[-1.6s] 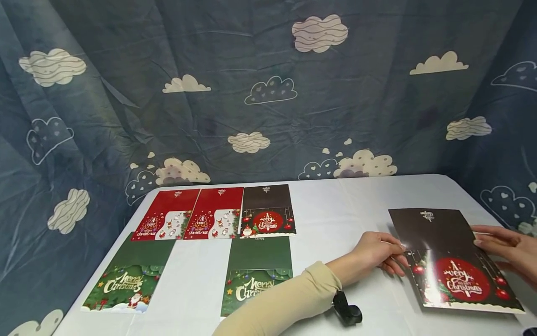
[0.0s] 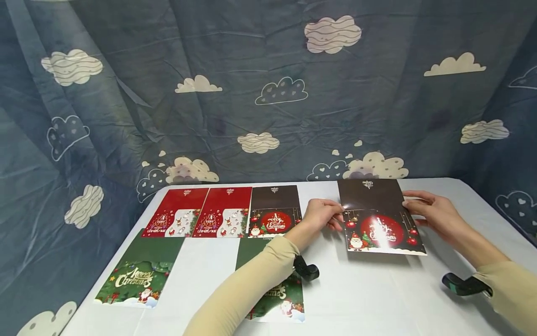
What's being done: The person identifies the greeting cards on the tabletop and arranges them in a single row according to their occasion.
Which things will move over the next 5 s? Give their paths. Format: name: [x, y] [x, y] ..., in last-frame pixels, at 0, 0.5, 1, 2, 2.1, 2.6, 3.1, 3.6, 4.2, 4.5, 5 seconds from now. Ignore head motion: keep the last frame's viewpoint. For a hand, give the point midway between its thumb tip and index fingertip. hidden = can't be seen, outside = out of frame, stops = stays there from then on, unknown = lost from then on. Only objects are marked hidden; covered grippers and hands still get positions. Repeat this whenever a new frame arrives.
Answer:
dark brown Christmas card: [377, 213] [348, 203] [333, 201] [333, 203] [333, 203] [330, 206] [327, 205] stops
left hand: [350, 209] [326, 201] [313, 196] [310, 194] [311, 195] [307, 198] [302, 194] [301, 193] [295, 194] [288, 201] [270, 219]
right hand: [405, 197] [378, 187] [362, 189] [362, 192] [362, 192] [358, 194] [359, 190] [362, 190] [361, 193] [356, 197] [334, 220]

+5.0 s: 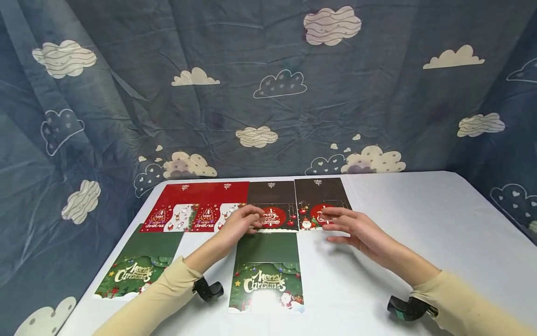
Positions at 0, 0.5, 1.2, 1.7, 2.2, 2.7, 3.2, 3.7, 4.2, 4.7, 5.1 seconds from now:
green Christmas card: [268, 267] [268, 267] [266, 272] [265, 284] [265, 285] [272, 278] [285, 265] [306, 243] [323, 223] [342, 207] [354, 202]
left hand: [269, 214] [241, 237] [233, 250] [227, 263] [225, 260] [235, 252] [250, 244] [272, 228] [289, 209] [311, 193] [325, 183]
right hand: [333, 214] [315, 243] [309, 265] [307, 275] [309, 275] [316, 268] [329, 256] [346, 239] [361, 220] [379, 204] [388, 196]

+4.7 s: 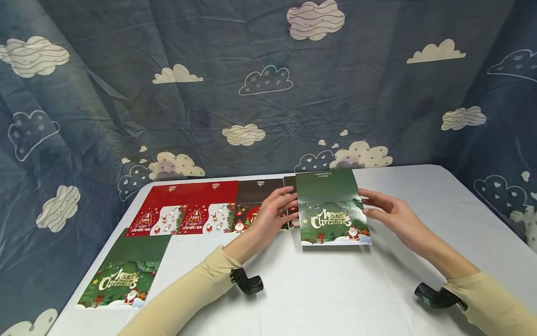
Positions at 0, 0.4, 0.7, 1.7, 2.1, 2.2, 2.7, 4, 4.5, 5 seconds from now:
green Christmas card: [331, 204] [343, 198] [352, 193] [367, 194] stops
left hand: [299, 191] [314, 181] [319, 175] [333, 174] [333, 176] [332, 176] [332, 177] [332, 195] [315, 208] [293, 223]
right hand: [367, 200] [376, 192] [385, 182] [396, 178] [396, 179] [396, 179] [395, 181] [382, 191] [360, 198] [344, 206]

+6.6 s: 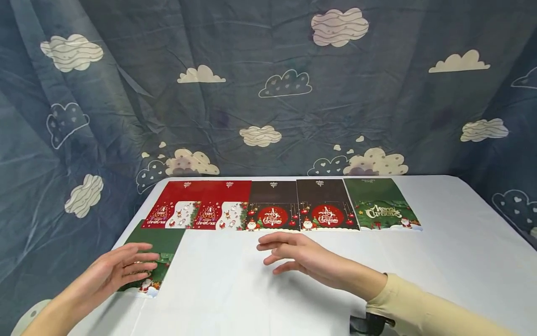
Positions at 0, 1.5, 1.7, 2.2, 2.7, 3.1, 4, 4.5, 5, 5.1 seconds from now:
green Christmas card: [145, 257] [145, 257] [145, 257] [145, 257] [143, 257] [143, 259] [135, 280] [140, 270] [163, 257] [167, 253]
left hand: [156, 246] [129, 236] [132, 233] [130, 234] [127, 236] [125, 238] [114, 252] [113, 247] [135, 241] [141, 240]
right hand: [273, 245] [191, 254] [188, 253] [182, 253] [182, 252] [185, 250] [176, 267] [183, 257] [203, 246] [208, 244]

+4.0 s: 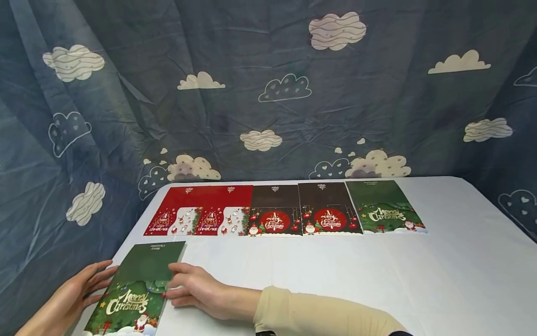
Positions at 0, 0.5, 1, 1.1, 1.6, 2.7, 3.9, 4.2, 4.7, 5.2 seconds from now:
green Christmas card: [137, 287] [142, 277] [164, 263] [168, 260] [197, 249] [233, 234] [275, 224] [285, 222] [301, 217] [322, 214]
left hand: [117, 259] [115, 254] [137, 248] [142, 246] [174, 234] [209, 217] [245, 206] [252, 204] [270, 199] [289, 194]
right hand: [178, 273] [184, 264] [205, 252] [209, 250] [233, 239] [274, 223] [317, 216] [326, 214] [343, 211] [364, 207]

